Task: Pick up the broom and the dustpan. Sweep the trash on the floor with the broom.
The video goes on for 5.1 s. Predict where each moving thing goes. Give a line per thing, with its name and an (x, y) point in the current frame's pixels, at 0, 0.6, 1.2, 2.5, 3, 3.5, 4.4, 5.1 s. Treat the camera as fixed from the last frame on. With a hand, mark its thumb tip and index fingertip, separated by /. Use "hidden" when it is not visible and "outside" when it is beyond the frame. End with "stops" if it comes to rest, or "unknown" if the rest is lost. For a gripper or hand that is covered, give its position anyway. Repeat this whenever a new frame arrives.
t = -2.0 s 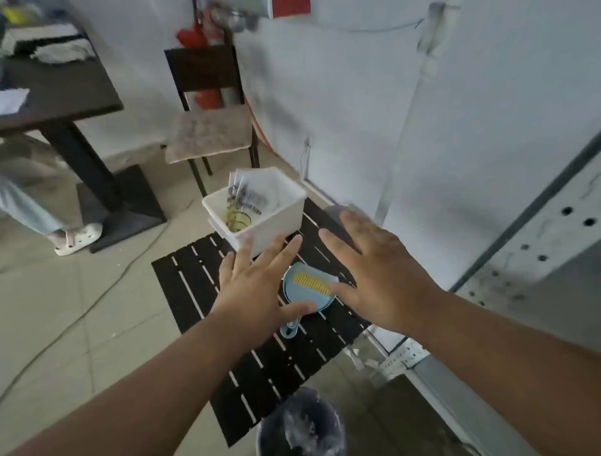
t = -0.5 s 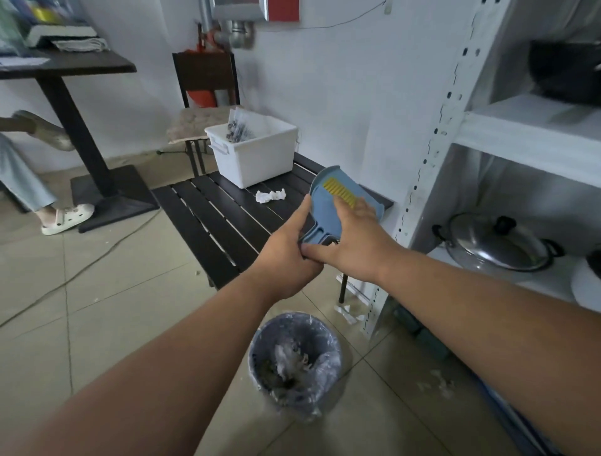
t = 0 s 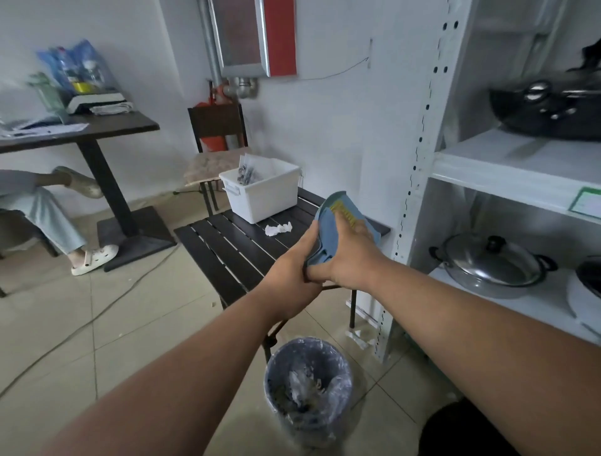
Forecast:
small blue hand broom with yellow bristles: (344, 221) (322, 239) (358, 234) (348, 332) (360, 333) (350, 354) (372, 326) (360, 337)
small blue dustpan: (340, 222) (309, 243) (322, 235) (324, 250) stops
left hand: (322, 279)/(321, 216) (304, 276)/(300, 229) (306, 242)/(303, 231) (339, 339)/(325, 343) (335, 332)/(324, 334) (334, 334)/(324, 336) (326, 335)/(316, 342) (325, 335)/(315, 344)
right hand: (305, 274)/(336, 209) (336, 252)/(323, 229) (368, 246)/(361, 238) (354, 345)/(348, 336) (361, 347)/(358, 341) (345, 367)/(346, 360) (352, 341)/(358, 327) (342, 355)/(351, 348)

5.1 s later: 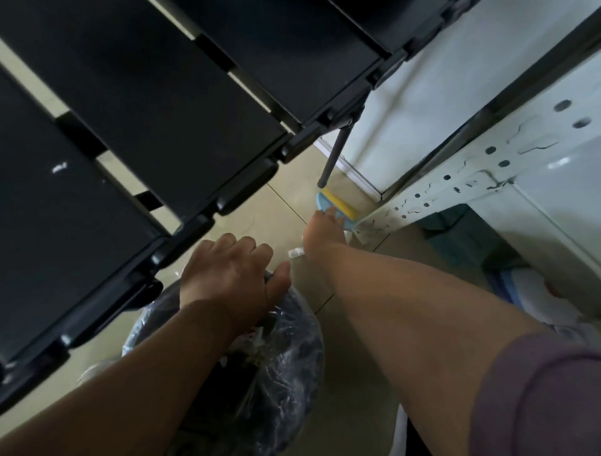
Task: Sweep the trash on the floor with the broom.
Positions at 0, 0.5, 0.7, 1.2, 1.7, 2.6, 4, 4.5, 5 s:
small blue hand broom with yellow bristles: (335, 209) (327, 266) (352, 288) (340, 282) (391, 310) (540, 389) (508, 320) (455, 332) (407, 342)
left hand: (286, 259)/(263, 260) (288, 260)/(264, 261) (289, 264)/(264, 262) (340, 333)/(316, 318) (360, 349)/(331, 335) outside/(563, 407) outside outside outside
right hand: (307, 240)/(320, 225) (325, 293)/(326, 267) (357, 308)/(357, 286) (347, 293)/(347, 273) (403, 323)/(404, 308) (569, 419)/(570, 378) (503, 319)/(501, 337) unknown

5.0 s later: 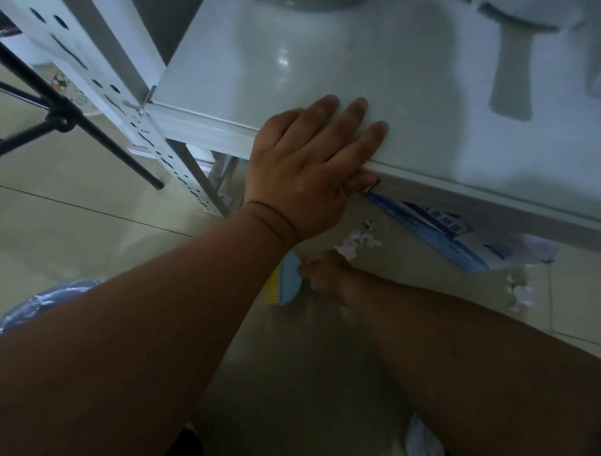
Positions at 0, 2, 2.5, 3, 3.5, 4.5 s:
small blue hand broom with yellow bristles: (285, 278) (399, 266) (437, 276) (486, 289) outside outside
left hand: (370, 162)/(369, 115) (361, 167)/(366, 118) (362, 169)/(366, 120) (437, 267)/(450, 202) unknown
right hand: (298, 268)/(306, 270) (415, 257)/(418, 261) unknown

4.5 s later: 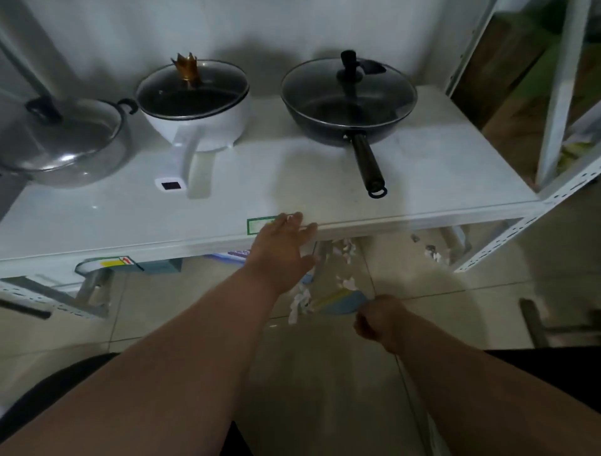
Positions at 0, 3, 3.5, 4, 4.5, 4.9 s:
small blue hand broom with yellow bristles: (342, 303) (368, 274) (355, 272) (346, 289) (368, 257) (361, 272)
white paper scraps: (300, 302) (300, 302) (300, 302) (332, 310) stops
left hand: (315, 248)/(313, 216) (332, 233)/(333, 201) stops
right hand: (362, 313)/(361, 314) (373, 291)/(370, 292) (357, 287)/(350, 289) (352, 305)/(351, 304) (373, 271)/(370, 270) unknown

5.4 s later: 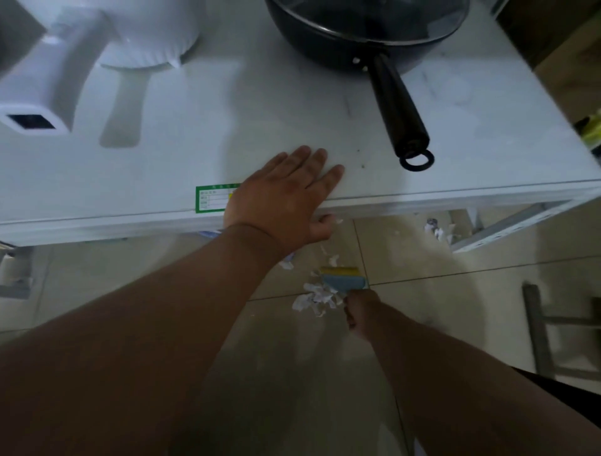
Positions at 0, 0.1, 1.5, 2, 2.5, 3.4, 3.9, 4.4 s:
small blue hand broom with yellow bristles: (345, 277) (343, 282) hidden (337, 286) (363, 303) (269, 291) (268, 279) (323, 286)
left hand: (332, 215)/(335, 160) (332, 216)/(336, 159) (316, 214)/(322, 171) (321, 212)/(324, 175) (290, 306)/(301, 249) (218, 322)/(215, 274) (221, 335)/(219, 298) (277, 306)/(278, 273)

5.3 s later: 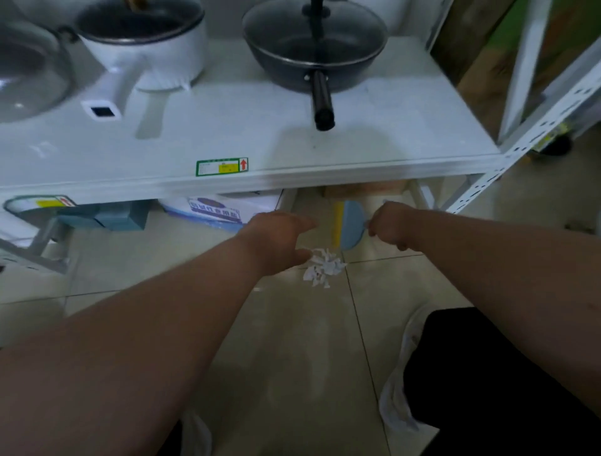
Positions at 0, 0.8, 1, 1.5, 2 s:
small blue hand broom with yellow bristles: (350, 225) (415, 220) (406, 220) (415, 203) (389, 223)
left hand: (312, 251)/(317, 216) (414, 162)/(419, 137) (409, 163)/(415, 137) (400, 164)/(403, 140) (401, 164)/(405, 140)
right hand: (381, 241)/(371, 226) (435, 223)/(428, 221) (418, 227)/(415, 223) (417, 220)/(422, 208) (394, 236)/(393, 225)

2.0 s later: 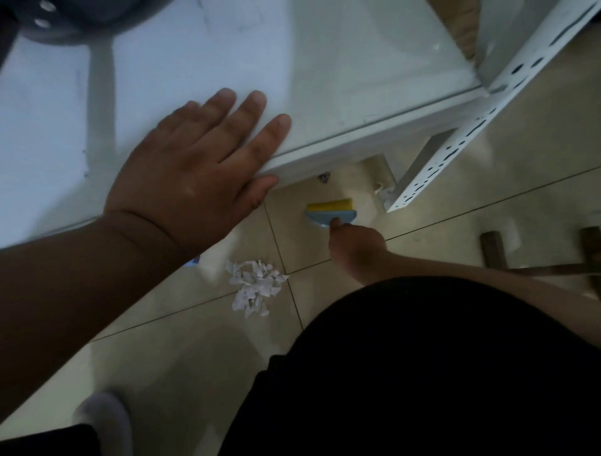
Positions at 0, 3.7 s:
small blue hand broom with yellow bristles: (331, 213) (281, 258)
right hand: (339, 234)/(339, 213) (297, 254)/(302, 264)

